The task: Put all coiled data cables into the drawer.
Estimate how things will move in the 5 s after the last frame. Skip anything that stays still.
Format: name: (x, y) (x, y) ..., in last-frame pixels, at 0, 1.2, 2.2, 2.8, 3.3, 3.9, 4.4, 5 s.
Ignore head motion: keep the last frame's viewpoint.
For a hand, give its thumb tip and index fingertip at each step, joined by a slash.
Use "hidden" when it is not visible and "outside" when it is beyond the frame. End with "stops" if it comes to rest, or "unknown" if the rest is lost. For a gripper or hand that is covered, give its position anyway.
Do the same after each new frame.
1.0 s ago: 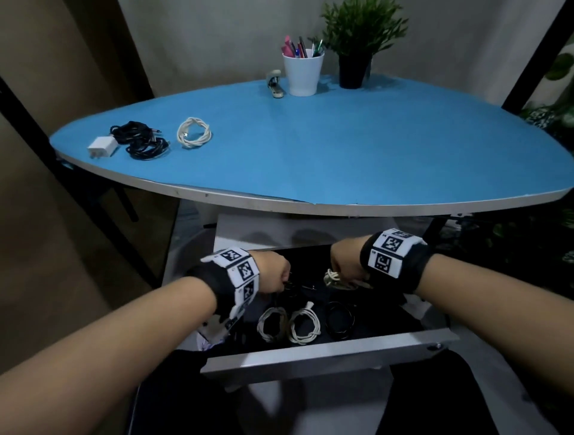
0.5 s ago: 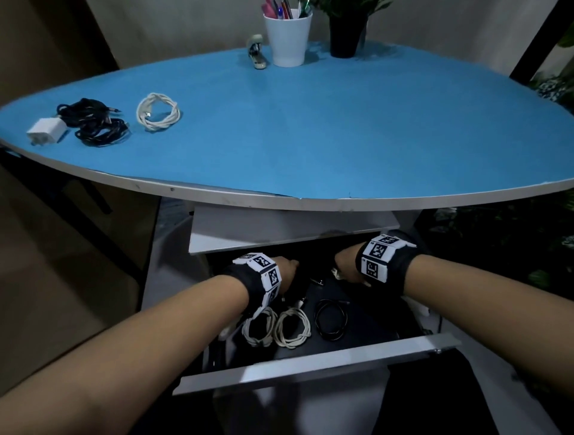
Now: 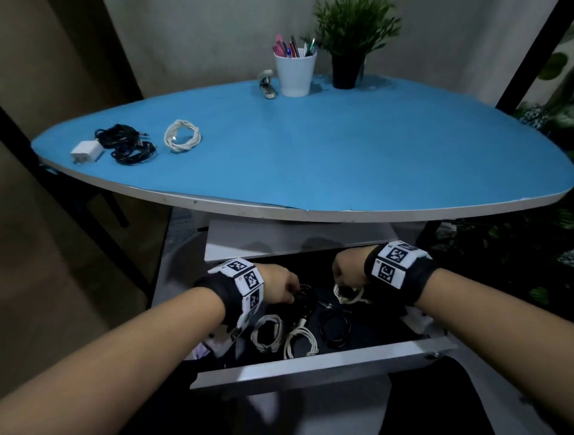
white coiled cable: (182, 135) (174, 138) (295, 273) (307, 277) (313, 278) (316, 265) stops
black coiled cable: (134, 152) (140, 149) (246, 272) (271, 275) (283, 276) (247, 283) stops
black coiled cable with white charger: (109, 140) (109, 140) (109, 140) (109, 140) (109, 140) (109, 140) (109, 140) (120, 133)
left hand: (292, 298)/(297, 289) (144, 158)/(131, 155) (245, 275)/(239, 273) (269, 279)/(267, 273) (268, 290)/(267, 287) (244, 282)/(241, 280) (117, 164)/(111, 155) (126, 146)/(122, 128)
right hand: (341, 282)/(342, 283) (189, 157)/(193, 147) (304, 279)/(317, 279) (334, 291)/(332, 280) (313, 273)/(313, 270) (287, 273)/(296, 269) (210, 347)/(232, 332) (244, 354)/(241, 338)

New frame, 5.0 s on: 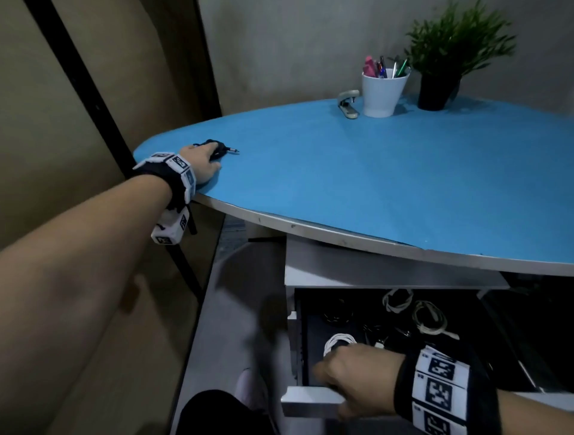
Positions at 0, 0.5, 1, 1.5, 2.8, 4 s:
black coiled cable with white charger: (214, 149) (227, 149) (358, 314) (420, 342) hidden hidden
white drawer: (422, 395) (416, 395) (407, 388) (419, 406) (420, 432) (398, 330)
left hand: (220, 162)/(217, 144) (225, 160)/(219, 154) (347, 327)/(346, 323) (414, 348)/(408, 334) (464, 368)/(468, 376) (345, 322)/(336, 267)
right hand: (335, 403)/(330, 383) (381, 392)/(375, 372) (430, 384)/(429, 365) (455, 400)/(457, 383) (471, 424)/(477, 408) (419, 321)/(432, 277)

